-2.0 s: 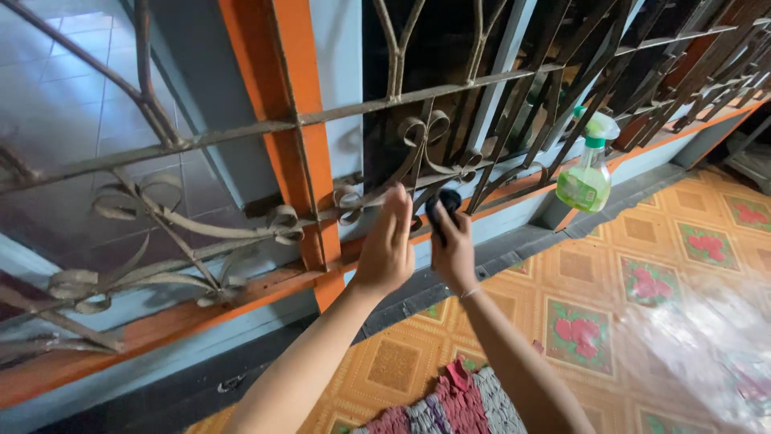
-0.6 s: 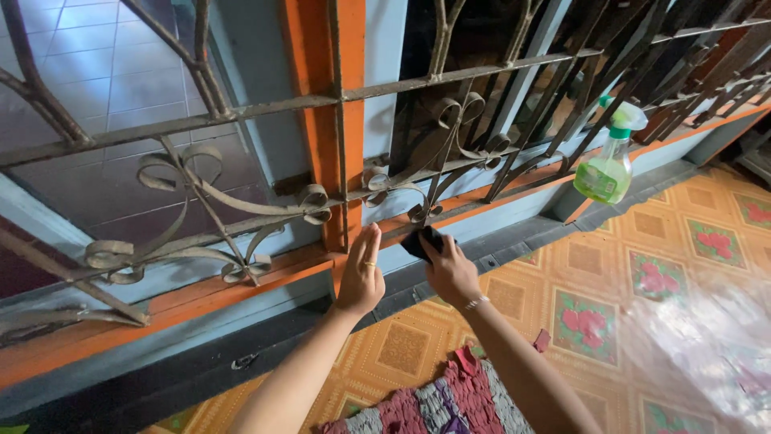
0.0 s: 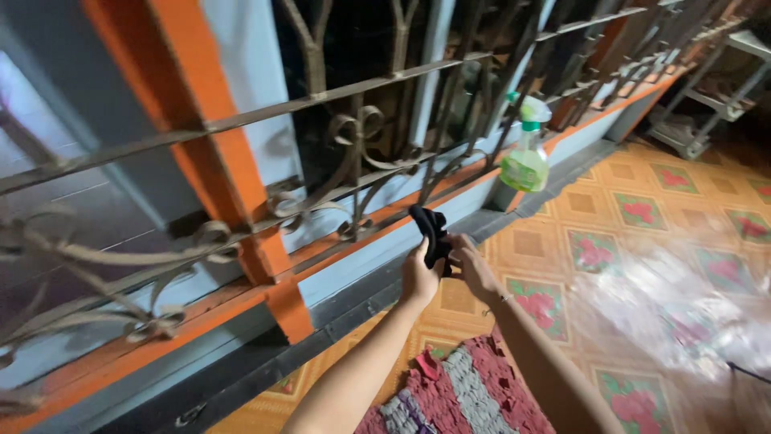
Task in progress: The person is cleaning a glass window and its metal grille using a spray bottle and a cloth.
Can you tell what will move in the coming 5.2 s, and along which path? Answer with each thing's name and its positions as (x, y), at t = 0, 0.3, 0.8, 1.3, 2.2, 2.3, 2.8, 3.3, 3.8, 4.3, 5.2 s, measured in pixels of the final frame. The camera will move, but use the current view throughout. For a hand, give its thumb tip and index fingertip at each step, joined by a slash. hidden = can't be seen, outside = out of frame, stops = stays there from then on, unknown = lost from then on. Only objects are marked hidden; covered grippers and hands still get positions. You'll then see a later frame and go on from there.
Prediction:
green spray bottle: (525, 154) (525, 154) (520, 150) (521, 147) (535, 177) (524, 207) (425, 285) (371, 303) (407, 296) (445, 224) (424, 200)
black cloth: (432, 236) (492, 203) (499, 175) (506, 171) (490, 199) (478, 216) (389, 279) (336, 313) (354, 314) (417, 273) (413, 273)
left hand: (443, 254)/(434, 235) (481, 213)/(481, 190) (487, 179)/(486, 161) (493, 173)/(492, 156) (474, 199)/(476, 179) (464, 212)/(467, 195) (381, 269)/(386, 254) (324, 296)/(327, 292) (339, 298)/(345, 286) (403, 258)/(405, 242) (397, 259)/(396, 243)
right hand: (454, 251)/(442, 239) (513, 198)/(512, 188) (511, 147)/(531, 124) (518, 142)/(526, 130) (534, 160)/(558, 143) (524, 184)/(542, 167) (411, 249)/(403, 243) (326, 271)/(321, 257) (369, 265)/(369, 256) (438, 182)/(449, 163) (438, 188)/(479, 169)

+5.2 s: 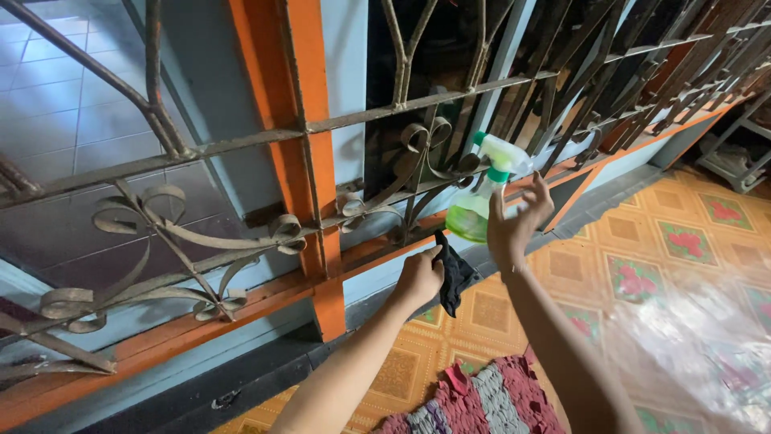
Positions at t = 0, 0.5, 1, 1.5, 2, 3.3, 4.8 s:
black cloth: (454, 275) (426, 281) (377, 237) (353, 254) (375, 246) (367, 243) (356, 256)
left hand: (440, 260)/(439, 245) (420, 280)/(406, 243) (321, 266)/(321, 251) (331, 277)/(313, 252) (330, 279)/(316, 252) stops
right hand: (488, 194)/(531, 179) (427, 272)/(429, 258) (362, 253)/(366, 228) (356, 279)/(345, 253) (365, 271)/(356, 248) (364, 272)/(359, 244) (352, 285)/(351, 251)

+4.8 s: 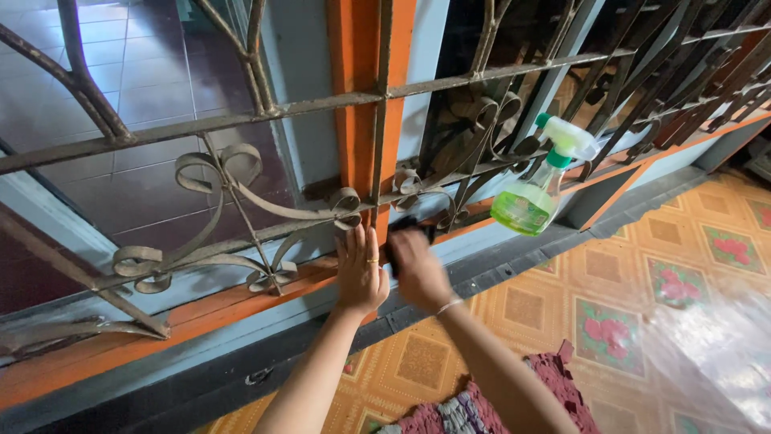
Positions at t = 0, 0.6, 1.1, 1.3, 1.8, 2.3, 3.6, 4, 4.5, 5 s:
black cloth: (407, 237) (479, 254) (471, 221) (474, 216) (467, 221) (486, 208) (472, 227) (488, 222) (453, 236) (455, 233)
left hand: (380, 265)/(369, 228) (419, 269)/(430, 239) (438, 235)/(452, 203) (435, 241)/(446, 216) stops
right hand: (401, 267)/(402, 233) (468, 274)/(467, 250) (456, 239)/(449, 219) (469, 236)/(461, 214) (464, 241)/(453, 223) (481, 233)/(466, 212) (462, 240)/(461, 213) (471, 238)/(469, 212) (461, 229)/(461, 200) (460, 230)/(455, 217)

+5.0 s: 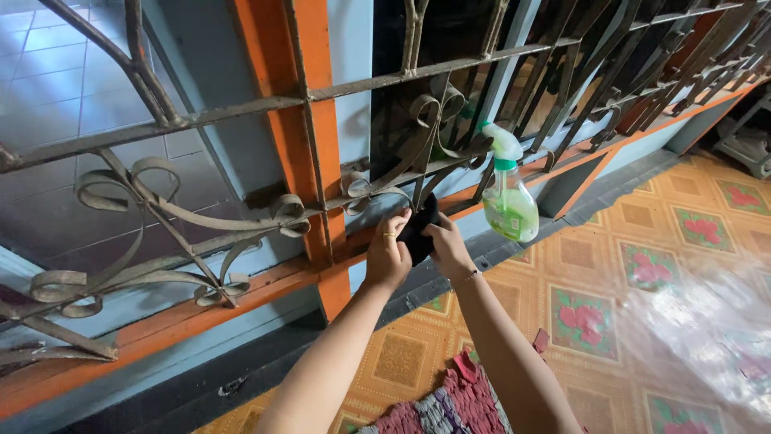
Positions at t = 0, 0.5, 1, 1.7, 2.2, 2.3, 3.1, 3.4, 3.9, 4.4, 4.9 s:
black cloth: (420, 230) (417, 231) (460, 192) (438, 193) (452, 181) (438, 191) (439, 194) (445, 194) (429, 211) (404, 207) (404, 210)
left hand: (397, 239)/(404, 219) (400, 239)/(402, 216) (401, 236)/(401, 211) (399, 237)/(397, 211) (398, 237)/(400, 214) (398, 237)/(397, 213) (398, 236)/(401, 213) (397, 238)/(400, 214) (403, 238)/(403, 209) (384, 248)/(388, 226) (369, 230)/(371, 199)
right hand: (425, 228)/(420, 214) (430, 226)/(431, 198) (453, 211)/(453, 177) (433, 203)/(426, 182) (429, 195)/(443, 178) (432, 199)/(436, 182) (455, 182)/(450, 169) (453, 189)/(444, 170) (443, 207)/(440, 197) (408, 216)/(411, 185) (409, 212)/(407, 178)

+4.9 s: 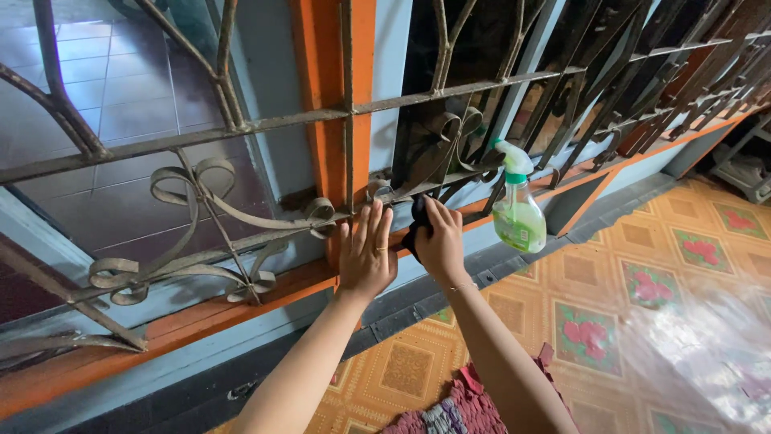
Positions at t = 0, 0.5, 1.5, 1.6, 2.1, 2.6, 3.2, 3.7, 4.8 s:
black cloth: (417, 223) (404, 221) (438, 213) (439, 211) (446, 211) (446, 204) (466, 194) (458, 201) (448, 203)
left hand: (383, 241)/(387, 211) (384, 236)/(387, 209) (379, 237)/(386, 207) (376, 238)/(385, 207) (406, 231)/(401, 196) (413, 226)/(410, 186) (416, 210)/(415, 170) (421, 215)/(416, 176) (430, 210)/(417, 175)
right hand: (422, 224)/(421, 192) (412, 225)/(412, 195) (415, 230)/(406, 206) (419, 232)/(407, 209) (461, 206)/(462, 181) (458, 203)/(453, 178) (480, 179)/(469, 150) (472, 175)/(465, 149) (461, 178)/(464, 159)

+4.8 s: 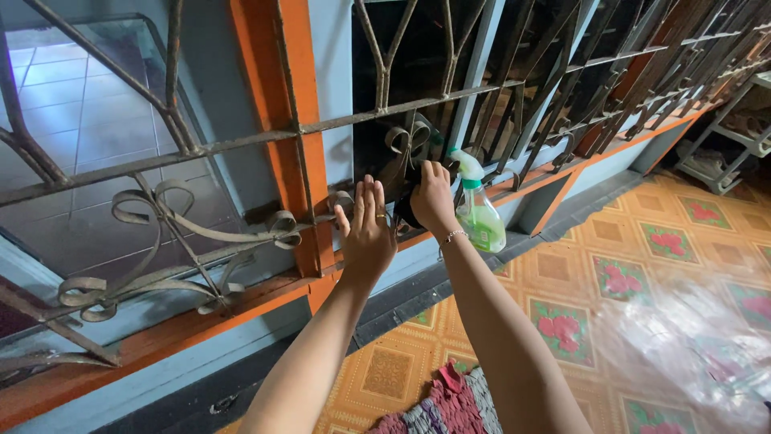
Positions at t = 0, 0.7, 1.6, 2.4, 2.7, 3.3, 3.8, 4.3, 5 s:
black cloth: (410, 207) (434, 166) (436, 171) (416, 198) (419, 203) (418, 194) (424, 203) (370, 192) (370, 184)
left hand: (390, 215)/(375, 183) (396, 218)/(392, 176) (400, 219)/(396, 180) (405, 221)/(391, 177) (402, 218)/(394, 176) (404, 216)/(393, 173) (387, 218)/(389, 178) (358, 222)/(349, 183) (342, 229)/(345, 188)
right hand: (421, 183)/(422, 166) (450, 181)/(440, 151) (447, 180)/(438, 150) (427, 178)/(424, 153) (431, 186)/(427, 160) (428, 174)/(421, 152) (435, 182)/(430, 156) (377, 214)/(363, 183) (390, 194)/(373, 172)

